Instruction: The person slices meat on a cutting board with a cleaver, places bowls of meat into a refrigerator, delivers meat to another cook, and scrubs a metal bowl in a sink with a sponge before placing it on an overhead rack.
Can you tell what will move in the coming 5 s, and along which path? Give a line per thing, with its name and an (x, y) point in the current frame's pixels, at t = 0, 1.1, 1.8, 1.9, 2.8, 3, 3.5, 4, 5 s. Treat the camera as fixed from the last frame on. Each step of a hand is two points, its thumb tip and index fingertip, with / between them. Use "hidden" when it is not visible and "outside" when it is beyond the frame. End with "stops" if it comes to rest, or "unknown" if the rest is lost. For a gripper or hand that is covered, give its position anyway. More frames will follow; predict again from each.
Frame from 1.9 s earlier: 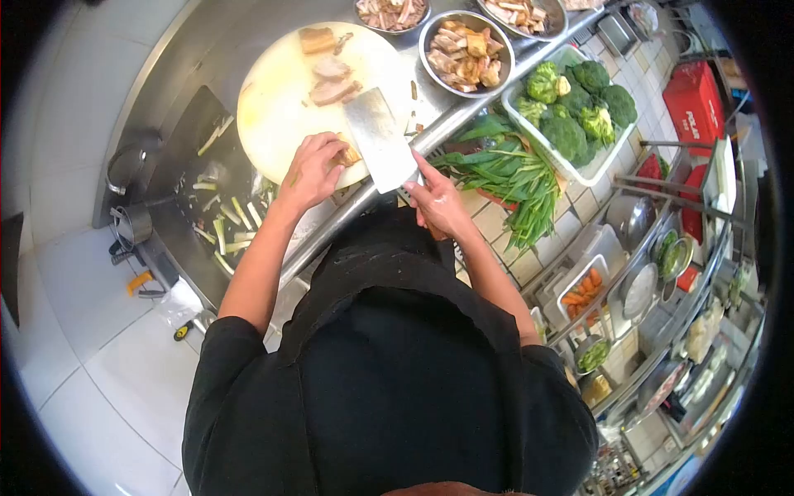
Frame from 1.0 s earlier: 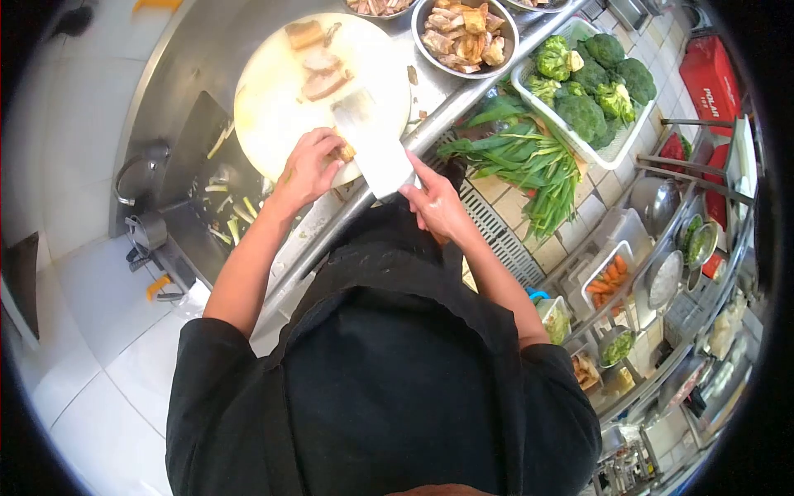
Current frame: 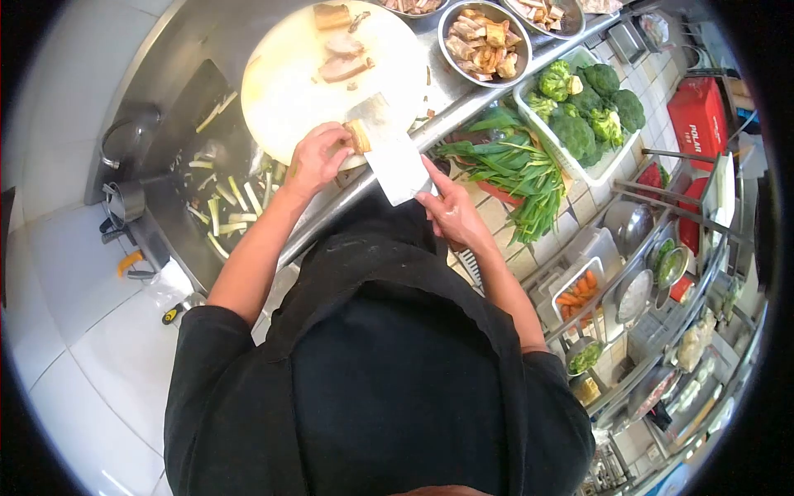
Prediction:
steel cleaver with wooden handle: (392, 157) (391, 140) (376, 150) (378, 150) (354, 137) (348, 129) (342, 128) (343, 134) (382, 131)
small brown-skinned pork piece: (359, 136) (358, 138) (361, 144) (362, 145) (356, 150) (352, 146) (351, 147) (349, 149) (353, 128)
left hand: (348, 151)/(346, 135) (359, 156)/(353, 133) (356, 147)/(353, 134) (355, 146)/(353, 134) (354, 149)/(349, 138) (351, 149)/(345, 139) (346, 154)/(343, 142) (345, 151)/(343, 143) (317, 135)/(314, 123)
right hand: (421, 197)/(423, 160) (420, 212)/(418, 163) (409, 187)/(414, 179) (410, 186)/(416, 174) (386, 167)/(392, 166) (384, 159)/(392, 161) (379, 157)/(387, 159) (378, 159)/(387, 164) (415, 162)/(421, 151)

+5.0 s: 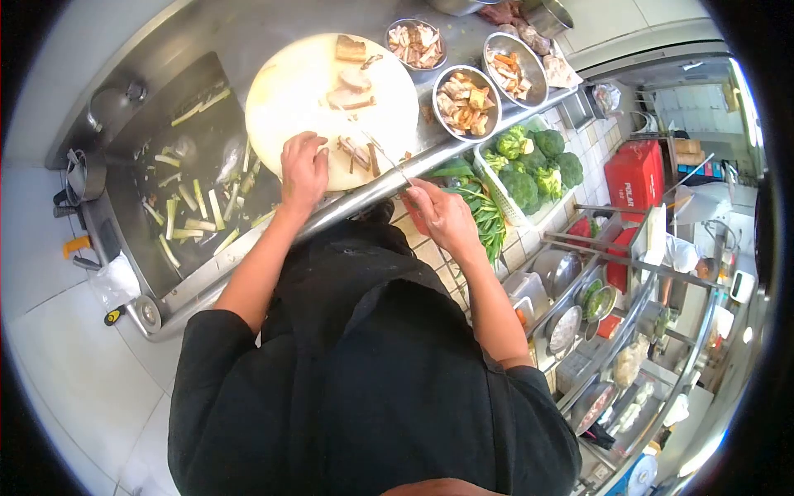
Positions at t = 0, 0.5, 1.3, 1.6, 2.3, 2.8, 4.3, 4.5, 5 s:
steel cleaver with wooden handle: (388, 161) (420, 158) (529, 112) (492, 73) (443, 123) (434, 127) (411, 149) (395, 133) (398, 145)
long pale pork slice: (350, 99) (350, 99) (350, 99) (350, 99) (350, 99) (354, 109) (387, 141) (389, 141) (383, 139)
left hand: (323, 154)/(323, 142) (377, 161)/(355, 134) (527, 78)/(525, 57) (472, 35)/(468, 17) (330, 87)/(316, 79) (350, 112)/(339, 105) (380, 153)/(387, 129) (383, 154)/(384, 130) (379, 156)/(373, 138)
right hand: (415, 191)/(414, 183) (449, 180)/(441, 207) (541, 128)/(531, 147) (510, 95)/(502, 118) (473, 153)/(476, 171) (458, 158)/(457, 169) (438, 187)/(447, 186) (422, 167)/(427, 165) (420, 184)/(426, 186)

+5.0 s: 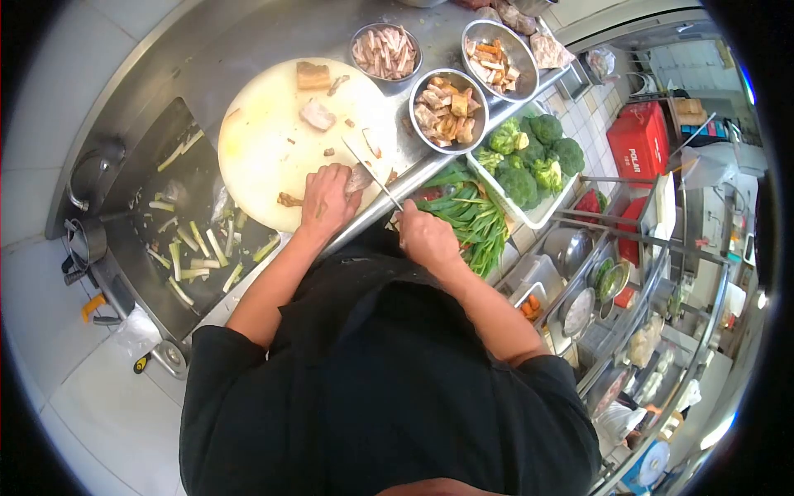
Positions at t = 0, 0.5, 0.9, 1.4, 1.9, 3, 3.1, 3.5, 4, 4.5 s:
steel cleaver with wooden handle: (376, 179) (370, 165) (374, 171) (409, 161) (437, 159) (404, 184) (400, 182) (396, 194) (389, 193) (384, 191)
long pale pork slice: (357, 179) (339, 174) (323, 177) (322, 170) (343, 158) (372, 186) (375, 187) (374, 189) (369, 192) (368, 191)
left hand: (359, 192)/(349, 175) (337, 191)/(329, 175) (324, 190)/(313, 174) (324, 179)/(315, 167) (415, 118)/(416, 97) (354, 195)/(361, 170) (355, 195)/(360, 174) (359, 194)/(358, 178) (355, 194)/(358, 177) (352, 193)/(356, 178)
right hand: (403, 218)/(410, 218) (402, 207)/(411, 199) (401, 201)/(410, 199) (420, 184)/(419, 193) (441, 180)/(438, 191) (416, 205)/(410, 215) (411, 203)/(406, 211) (406, 217)/(403, 225) (398, 214)/(395, 219) (390, 212)/(389, 220)

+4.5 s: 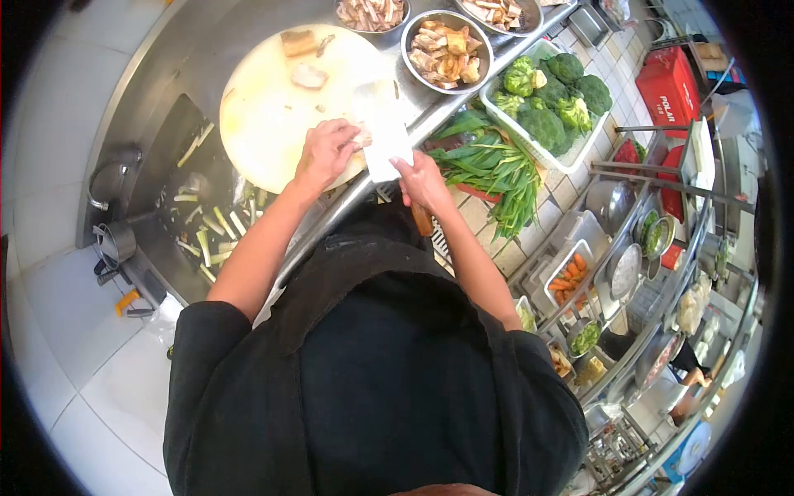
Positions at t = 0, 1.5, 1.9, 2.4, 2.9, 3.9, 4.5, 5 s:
steel cleaver with wooden handle: (386, 139) (375, 142) (388, 124) (372, 136) (364, 134) (342, 129) (350, 139) (354, 145)
long pale pork slice: (360, 136) (347, 143) (356, 137) (350, 135) (351, 136) (345, 140) (344, 141) (337, 119)
left hand: (353, 146)/(355, 130) (336, 145)/(336, 140) (349, 142)/(361, 122) (351, 140)/(349, 129) (350, 141)/(345, 131) (344, 146)/(339, 138) (345, 151)/(343, 146) (327, 147)/(324, 143)
right hand: (394, 159)/(396, 169) (394, 168)/(410, 173) (417, 179)/(410, 146) (412, 157)/(418, 162) (405, 151)/(409, 157) (383, 145)/(392, 154) (384, 162)/(391, 167) (394, 168)/(405, 151)

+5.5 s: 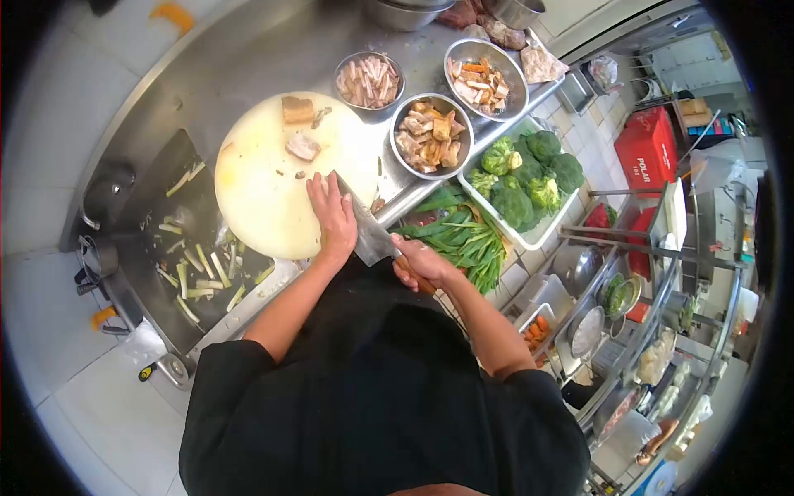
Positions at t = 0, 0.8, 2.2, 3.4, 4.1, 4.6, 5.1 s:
steel cleaver with wooden handle: (368, 231) (456, 150) (330, 206) (378, 206) (385, 206) (367, 211) (355, 214)
golden-skinned pork block: (298, 109) (298, 109) (327, 217) (341, 212) (336, 219) stops
left hand: (348, 197)/(332, 174) (367, 77)/(360, 52) (323, 233)/(324, 211) (366, 154)/(368, 148) (332, 231)/(331, 206) (331, 224)/(331, 208) (329, 222)/(330, 205)
right hand: (394, 233)/(402, 270) (486, 184)/(473, 224) (359, 237)/(364, 239) (405, 241)/(410, 222) (403, 246)/(410, 215) (381, 252)/(392, 220) (367, 257)/(381, 225)

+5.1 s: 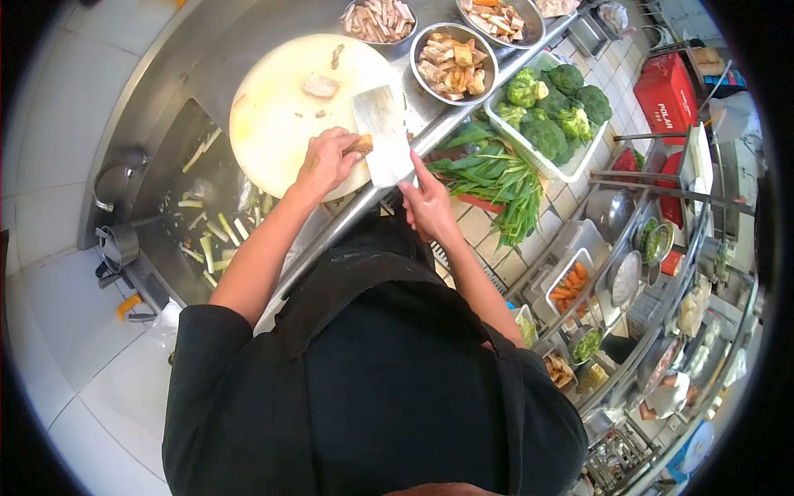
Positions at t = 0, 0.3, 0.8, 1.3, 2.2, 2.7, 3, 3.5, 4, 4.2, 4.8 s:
steel cleaver with wooden handle: (385, 143) (390, 166) (373, 153) (382, 172) (373, 150) (357, 137) (360, 148) (347, 140) (345, 141) (349, 152) (369, 125)
golden-skinned pork block: (360, 144) (360, 148) (357, 151) (357, 152) (353, 146) (352, 148) (351, 150) (348, 153) (346, 151) (345, 150) (346, 139)
left hand: (357, 155)/(357, 138) (353, 157)/(351, 147) (350, 163)/(348, 152) (348, 166)/(346, 155) (352, 153)/(351, 140) (351, 153)/(349, 143) (351, 154)/(348, 143) (343, 155)/(340, 145) (338, 151)/(337, 145) (336, 150)/(336, 144) (329, 153)/(327, 146)
right hand: (402, 187)/(413, 153) (409, 205)/(418, 170) (394, 193)/(401, 157) (413, 209)/(414, 167) (411, 179)/(413, 183) (389, 165)/(391, 169) (391, 179)/(394, 181) (377, 169)/(381, 171) (377, 164)/(381, 172) (384, 181)/(390, 189) (408, 149)/(413, 186)

